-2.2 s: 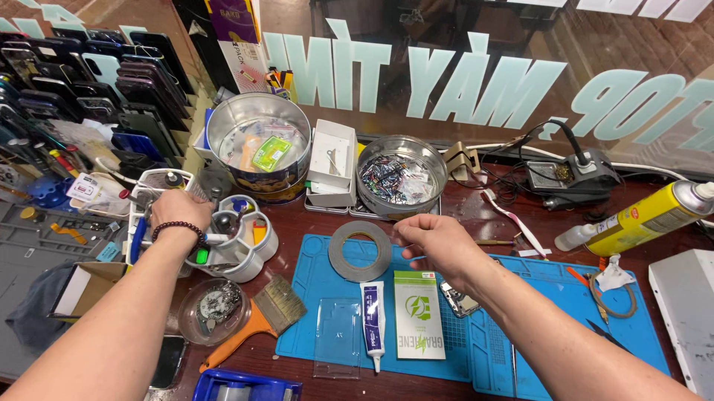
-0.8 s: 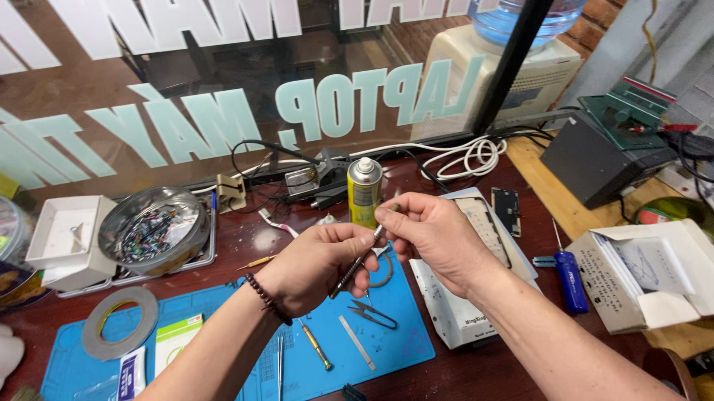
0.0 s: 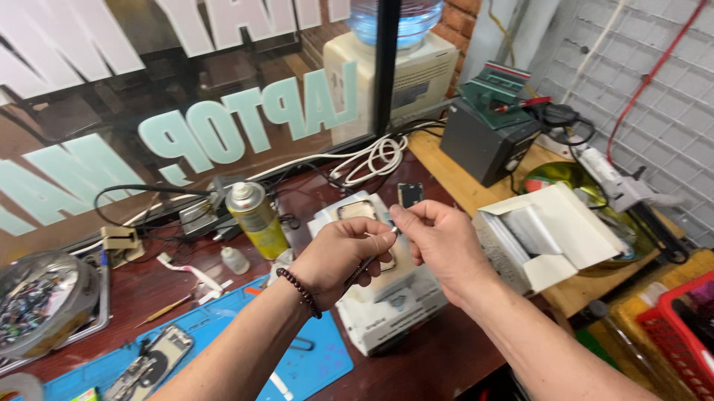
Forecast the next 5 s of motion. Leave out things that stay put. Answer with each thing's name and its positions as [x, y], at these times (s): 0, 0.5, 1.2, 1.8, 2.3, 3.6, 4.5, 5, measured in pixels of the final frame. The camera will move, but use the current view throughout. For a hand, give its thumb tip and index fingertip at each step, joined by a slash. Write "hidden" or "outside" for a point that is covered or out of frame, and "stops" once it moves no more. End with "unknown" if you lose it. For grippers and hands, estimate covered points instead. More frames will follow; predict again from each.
metal craft knife handle: [371, 257] [515, 254] [497, 213] [470, 225] [475, 222] [512, 222] [529, 210] [537, 210]
small black blade box: [694, 317] [694, 317] [702, 336] [677, 197] [578, 215] [588, 218] stops
white printed paper packet: [533, 232] [533, 232] [533, 232] [547, 194] [535, 243] [614, 232] stops
left hand: [388, 236]/[388, 241] [539, 234]/[532, 238] [529, 213]/[499, 214] [496, 206]/[484, 207] [497, 225]/[481, 232] [538, 240]/[513, 235] [543, 176]/[554, 185] [543, 170]/[555, 184]
right hand: [395, 209]/[397, 226] [548, 210]/[542, 234] outside/[700, 309] [647, 214]/[647, 195] [540, 243]/[538, 221] [555, 232]/[543, 223] [580, 188]/[567, 180] [593, 186]/[578, 179]

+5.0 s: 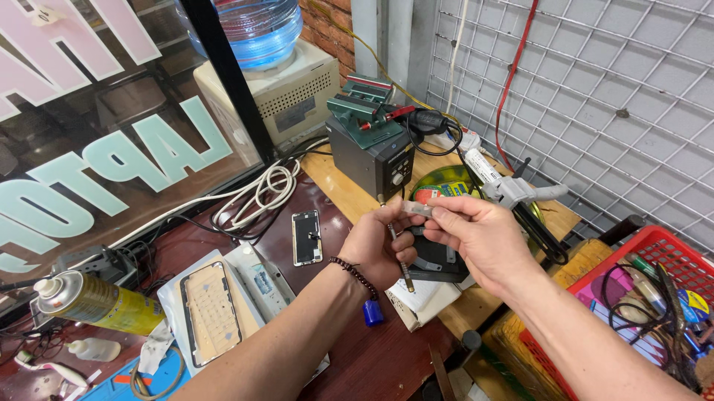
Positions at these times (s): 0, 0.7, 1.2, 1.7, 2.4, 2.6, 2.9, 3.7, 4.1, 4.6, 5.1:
metal craft knife handle: [395, 243] [385, 246] [388, 245] [378, 236] [379, 206] [373, 206] [366, 209] [385, 233] [368, 259] [327, 236] [242, 276]
small dark craft blade: hidden hidden hidden hidden hidden hidden [401, 221] [405, 236] [398, 231] [352, 209] [243, 260]
translucent blade wrapper: [417, 208] [417, 209] [415, 213] [423, 213] [418, 218] [420, 233] [432, 235] [430, 246] [425, 237] hidden hidden
left hand: [395, 197]/[409, 212] [401, 221]/[414, 207] [408, 225]/[415, 219] [400, 220]/[406, 221] [400, 198]/[403, 203] [393, 203]/[393, 204] [391, 216]/[387, 211] [406, 246]/[407, 234] [388, 233]/[387, 228] [332, 238]/[349, 230] [246, 286]/[265, 263]
right hand: [439, 212]/[428, 204] [435, 208]/[431, 198] [431, 210]/[427, 206] [430, 221]/[425, 216] [421, 235]/[414, 225] [421, 244]/[417, 227] [430, 241]/[429, 217] [432, 228]/[430, 227] [422, 234]/[423, 219] [369, 203]/[362, 206] [252, 247]/[253, 251]

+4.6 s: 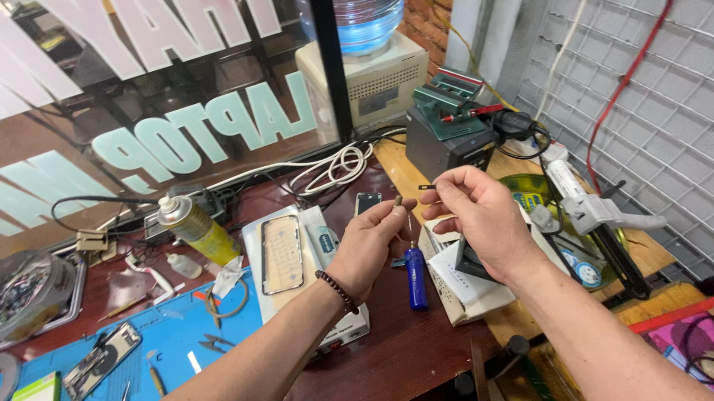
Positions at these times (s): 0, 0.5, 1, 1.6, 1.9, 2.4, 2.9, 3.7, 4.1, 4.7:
metal craft knife handle: [397, 208] [321, 224] [250, 229] [222, 248] [213, 247] [217, 249] [214, 250] [210, 260] [212, 256] [192, 277]
small dark craft blade: [426, 187] [327, 208] [283, 204] [225, 200] [215, 211] [217, 218] [216, 214] [211, 229] [219, 227] [226, 215]
small brass knife collet: hidden hidden hidden [232, 224] [220, 228] [223, 231] [223, 228] [220, 241] [223, 238] [212, 308]
left hand: [402, 210]/[418, 207] [324, 232]/[341, 217] [220, 212]/[232, 216] [223, 240]/[235, 232] [216, 242]/[223, 235] [219, 249]/[225, 240] [219, 247]/[224, 238] [214, 260]/[220, 252] [217, 258]/[222, 252] [166, 248]/[181, 244]
right hand: [445, 184]/[436, 186] [337, 198]/[336, 203] [271, 222]/[270, 228] [235, 190]/[236, 194] [222, 195]/[223, 203] [222, 202]/[227, 213] [220, 202]/[224, 209] [215, 216]/[222, 225] [222, 213]/[228, 222] [218, 197]/[224, 204]

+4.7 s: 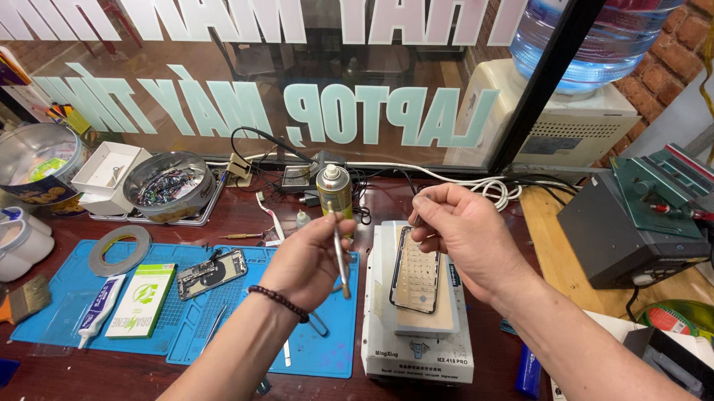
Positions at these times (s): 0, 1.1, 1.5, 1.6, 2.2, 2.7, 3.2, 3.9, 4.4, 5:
metal craft knife handle: [339, 254] [352, 233] [365, 244] [366, 243] [368, 241] [368, 253] [375, 273] [362, 290] [335, 288] [331, 280]
left hand: [330, 216]/[342, 219] [324, 229]/[324, 226] [373, 247]/[370, 242] [374, 241]/[373, 243] [377, 233]/[378, 243] [379, 244]/[378, 255] [390, 253]/[393, 263] [383, 249]/[390, 263] [355, 245]/[359, 256] [352, 238]/[354, 250]
right hand: [418, 199]/[414, 206] [390, 223]/[389, 239] [380, 228]/[381, 242] [379, 223]/[381, 237] [382, 222]/[387, 236] [387, 238]/[385, 241] [402, 249]/[398, 253] [398, 248]/[387, 249] [366, 240]/[364, 247] [361, 232]/[366, 243]

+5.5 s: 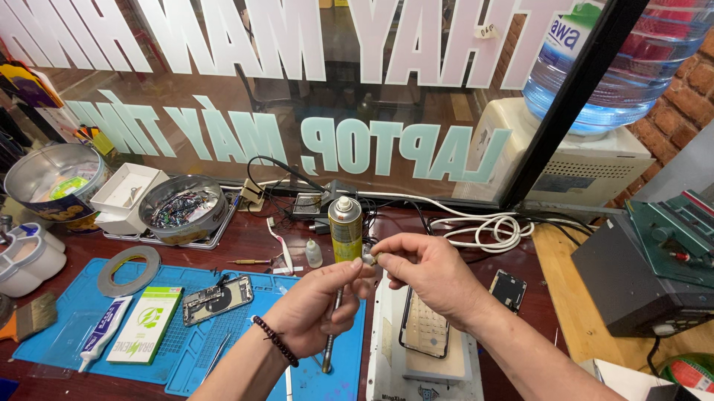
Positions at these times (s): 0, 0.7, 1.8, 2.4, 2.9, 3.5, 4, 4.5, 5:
metal craft knife handle: [332, 325] [337, 319] [343, 318] [344, 305] [345, 303] [346, 307] stops
small dark craft blade: hidden [374, 222] [373, 242] hidden hidden hidden hidden [389, 238] [381, 243]
left hand: [355, 264]/[366, 280] [345, 261]/[353, 259] [348, 255]/[362, 261] [357, 252]/[368, 255] [362, 252]/[366, 259] [366, 254]/[370, 268] [363, 248]/[373, 272] [360, 254]/[368, 256] [361, 254]/[369, 259]
right hand: [380, 258]/[370, 257] [387, 230]/[384, 214] [383, 240]/[375, 238] [379, 253]/[371, 249] [383, 251]/[379, 252] [383, 257]/[381, 256] [380, 256]/[377, 251] [388, 245]/[382, 218] [391, 233]/[389, 230]

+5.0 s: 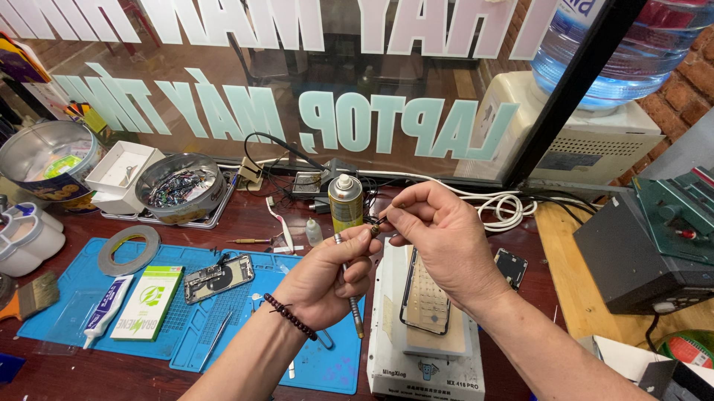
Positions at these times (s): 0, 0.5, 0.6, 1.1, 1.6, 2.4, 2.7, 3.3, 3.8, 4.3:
metal craft knife handle: [349, 286] [348, 286] [349, 285] [347, 283] [347, 282] [346, 283] [347, 285] [351, 283] [370, 250] [373, 258]
small dark craft blade: [383, 219] [383, 220] [383, 219] [383, 219] [383, 221] [384, 226] [383, 228] [382, 233] [383, 234] [385, 240]
small brass knife collet: [374, 228] [374, 228] [374, 227] [373, 228] [374, 229] [377, 233] [376, 235] [377, 237] [378, 239] [381, 247]
left hand: [362, 232]/[370, 237] [362, 233]/[370, 238] [362, 233]/[370, 239] [363, 232]/[374, 234] [362, 232]/[368, 235] [364, 235]/[368, 240] [366, 235]/[372, 240] [373, 232]/[379, 240] [385, 249]/[386, 257] [386, 260]/[382, 272]
right hand: [393, 210]/[391, 207] [393, 211]/[390, 209] [394, 211]/[391, 209] [393, 213]/[392, 211] [393, 214]/[393, 211] [391, 218]/[394, 217] [393, 221]/[396, 219] [391, 239]/[385, 239] [393, 235]/[387, 238] [390, 241]/[389, 246]

